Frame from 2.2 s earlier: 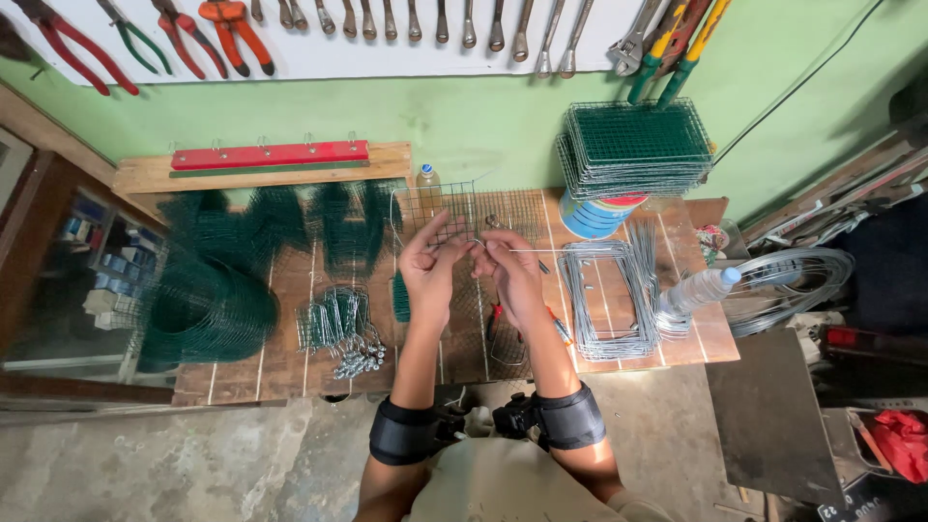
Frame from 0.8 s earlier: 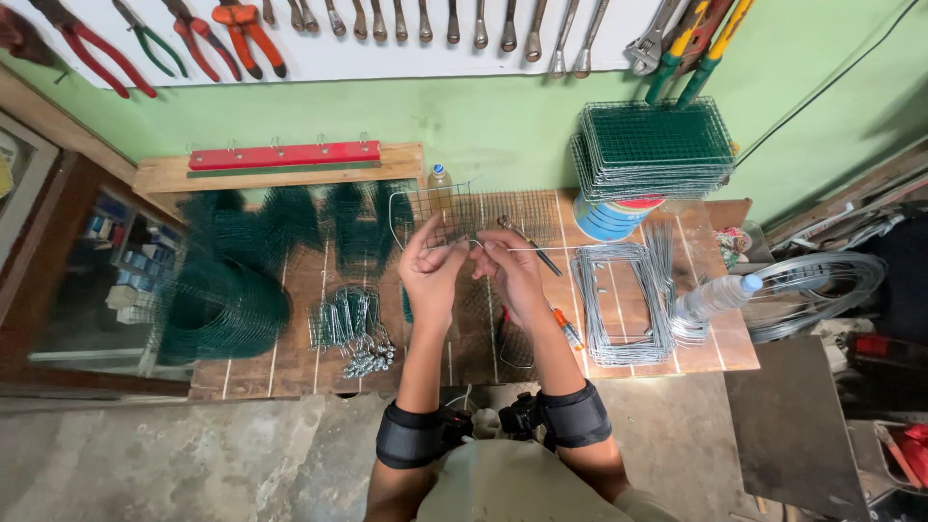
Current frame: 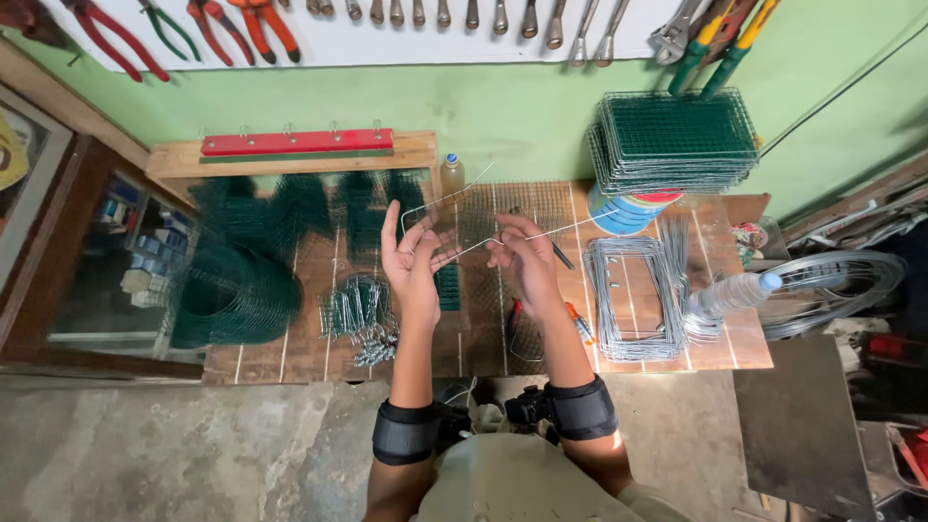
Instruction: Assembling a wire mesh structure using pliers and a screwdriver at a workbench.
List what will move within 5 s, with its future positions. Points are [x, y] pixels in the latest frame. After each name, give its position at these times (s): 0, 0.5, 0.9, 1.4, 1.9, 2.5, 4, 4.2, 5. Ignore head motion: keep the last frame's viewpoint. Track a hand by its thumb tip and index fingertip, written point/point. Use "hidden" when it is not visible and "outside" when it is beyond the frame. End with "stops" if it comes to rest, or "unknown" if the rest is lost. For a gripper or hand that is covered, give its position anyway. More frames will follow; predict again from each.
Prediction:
wire mesh panel with bent wire frame: [458, 225] [438, 229] [429, 226] [420, 225] [413, 224] [409, 224] [373, 252] [382, 255] [373, 244]
orange and black screwdriver: [571, 312] [571, 312] [571, 312] [571, 312] [571, 312] [571, 312] [571, 312] [571, 312] [555, 287]
left hand: [431, 235]/[394, 203] [408, 229]/[388, 211] [399, 229]/[383, 216] [391, 225]/[380, 213] [384, 223]/[374, 213] [379, 221]/[374, 216] [344, 226]/[369, 220] [368, 232]/[375, 218] [367, 232]/[371, 215]
right hand: [507, 238]/[498, 220] [491, 237]/[482, 217] [481, 236]/[472, 217] [470, 233]/[458, 216] [462, 231]/[451, 216] [458, 231]/[447, 216] [536, 250]/[534, 250] [553, 302]/[573, 296] [567, 313]/[584, 303]

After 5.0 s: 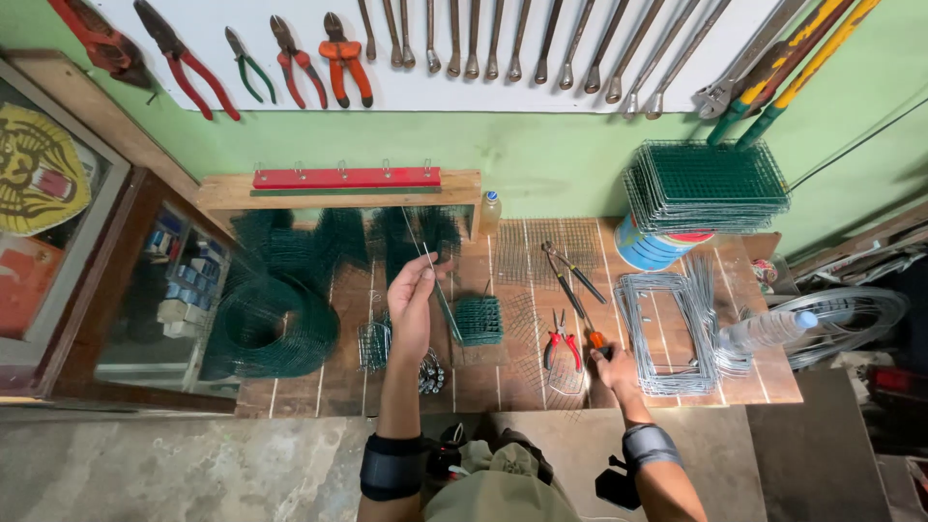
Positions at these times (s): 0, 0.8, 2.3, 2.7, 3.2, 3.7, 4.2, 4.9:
wire mesh panel with bent wire frame: [435, 283] [459, 292] [450, 303] stops
orange and black screwdriver: [590, 329] [540, 324] [496, 365] [524, 364] [534, 359] [514, 359] [524, 360] [519, 352]
left hand: [431, 272]/[434, 254] [462, 276]/[471, 261] [456, 284]/[463, 263] [454, 284]/[463, 274] [458, 286]/[468, 273] [461, 283]/[472, 273] [464, 283]/[474, 275] [465, 288]/[473, 281]
right hand: [594, 353]/[610, 344] [567, 324]/[553, 301] [573, 316]/[540, 322] [576, 313]/[547, 315] [578, 310]/[547, 311] [574, 322]/[533, 298] [577, 319]/[535, 302] [566, 313]/[535, 299]

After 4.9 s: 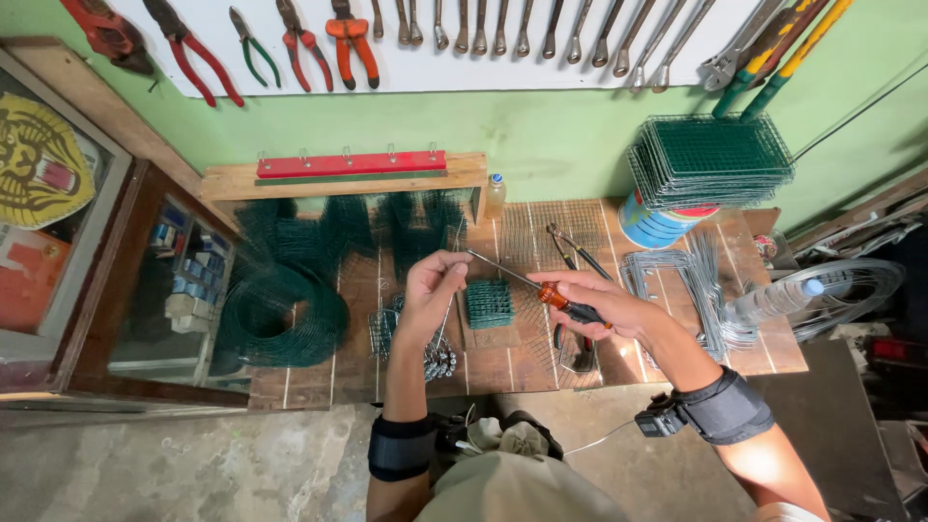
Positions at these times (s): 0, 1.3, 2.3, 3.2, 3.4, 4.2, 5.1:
wire mesh panel with bent wire frame: [451, 287] [451, 284] [453, 277] [453, 278] [453, 277] [450, 276] [460, 266]
orange and black screwdriver: [541, 290] [545, 297] [556, 295] [558, 296] [558, 290] [557, 275] [564, 254]
left hand: [463, 267]/[471, 260] [471, 269]/[475, 269] [483, 270]/[483, 272] [486, 274]/[485, 275] [487, 273]/[489, 273] [493, 273]/[497, 266] [520, 284]/[513, 265]
right hand: [565, 288]/[534, 276] [560, 305]/[532, 277] [570, 314]/[539, 285] [567, 315]/[530, 282] [566, 306]/[533, 277] [564, 291]/[537, 273] [530, 275]/[545, 277]

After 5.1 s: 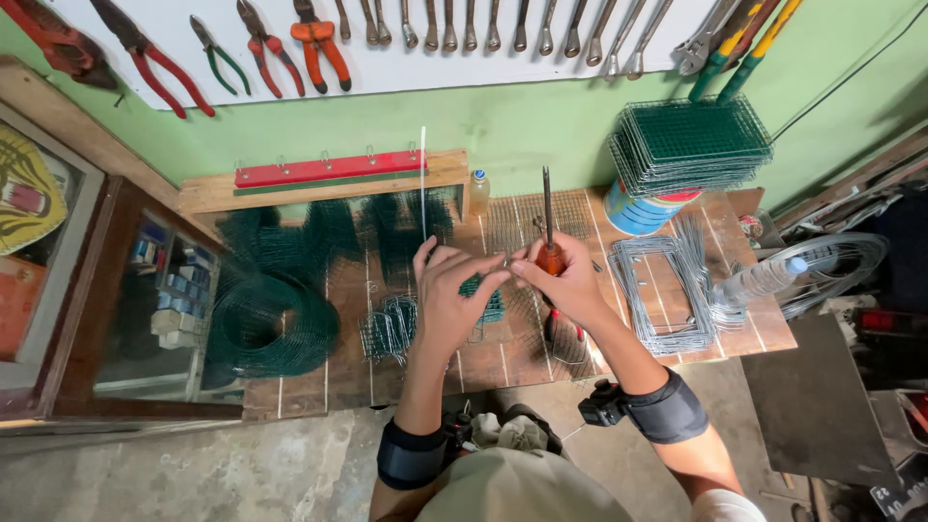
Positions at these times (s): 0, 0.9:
orange and black screwdriver: [550, 244] [566, 231]
left hand: [507, 276]/[499, 257] [481, 267]/[470, 229]
right hand: [517, 267]/[532, 267] [546, 241]/[553, 238]

